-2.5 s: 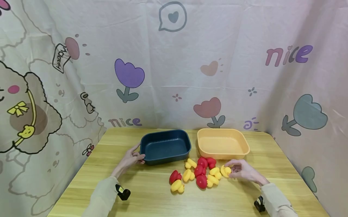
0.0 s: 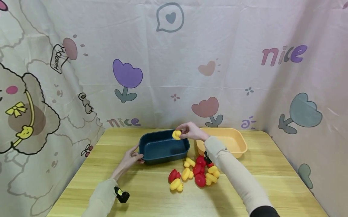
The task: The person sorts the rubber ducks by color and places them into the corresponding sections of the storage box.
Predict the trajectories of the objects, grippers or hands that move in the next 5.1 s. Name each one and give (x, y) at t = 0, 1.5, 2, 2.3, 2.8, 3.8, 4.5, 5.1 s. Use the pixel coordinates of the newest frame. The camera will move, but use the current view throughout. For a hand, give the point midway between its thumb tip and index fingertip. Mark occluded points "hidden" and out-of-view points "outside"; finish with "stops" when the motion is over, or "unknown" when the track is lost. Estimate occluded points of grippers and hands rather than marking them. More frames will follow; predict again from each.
yellow rubber duck: (177, 135) (152, 144) (152, 157) stops
right hand: (174, 135) (147, 142) (164, 145) (190, 155) (214, 167) (214, 172) stops

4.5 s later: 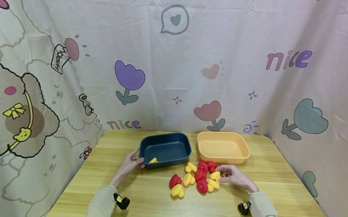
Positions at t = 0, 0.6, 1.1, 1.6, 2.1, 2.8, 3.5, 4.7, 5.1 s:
yellow rubber duck: (216, 176) (217, 177) (219, 175) (219, 167) (213, 157) (198, 143) (182, 136) (161, 141) (159, 145)
right hand: (214, 179) (216, 180) (218, 177) (218, 169) (212, 157) (195, 140) (177, 134) (155, 138) (154, 139)

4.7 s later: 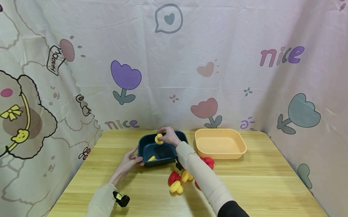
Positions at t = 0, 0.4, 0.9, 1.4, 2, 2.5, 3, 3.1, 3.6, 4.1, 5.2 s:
yellow rubber duck: (159, 139) (157, 143) (160, 149) stops
right hand: (153, 137) (152, 137) (169, 143) (202, 162) (213, 174) (212, 178) stops

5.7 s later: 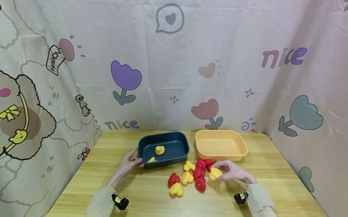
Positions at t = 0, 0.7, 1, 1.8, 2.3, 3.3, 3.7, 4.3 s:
yellow rubber duck: (215, 174) (206, 159) (197, 150) (180, 138) (170, 136) (156, 140) (154, 140) (152, 149)
right hand: (213, 176) (202, 161) (193, 153) (175, 139) (165, 138) (151, 141) (148, 142) (152, 139)

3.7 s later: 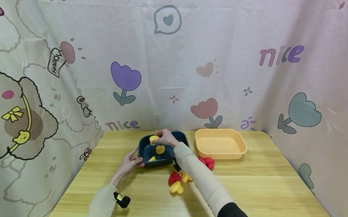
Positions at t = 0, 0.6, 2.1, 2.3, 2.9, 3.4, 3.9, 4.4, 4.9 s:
yellow rubber duck: (154, 140) (152, 149) stops
right hand: (148, 142) (152, 139) (189, 170) (188, 172) (185, 173) (184, 175) stops

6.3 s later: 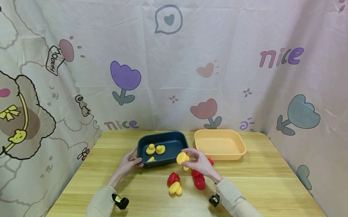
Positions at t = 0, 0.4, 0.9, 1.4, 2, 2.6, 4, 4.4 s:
yellow rubber duck: (183, 159) (179, 154) (176, 148) (173, 145) (168, 147) (168, 150) (167, 156) (167, 156)
right hand: (178, 159) (175, 154) (171, 149) (166, 147) (162, 149) (163, 149) (185, 166) (184, 167)

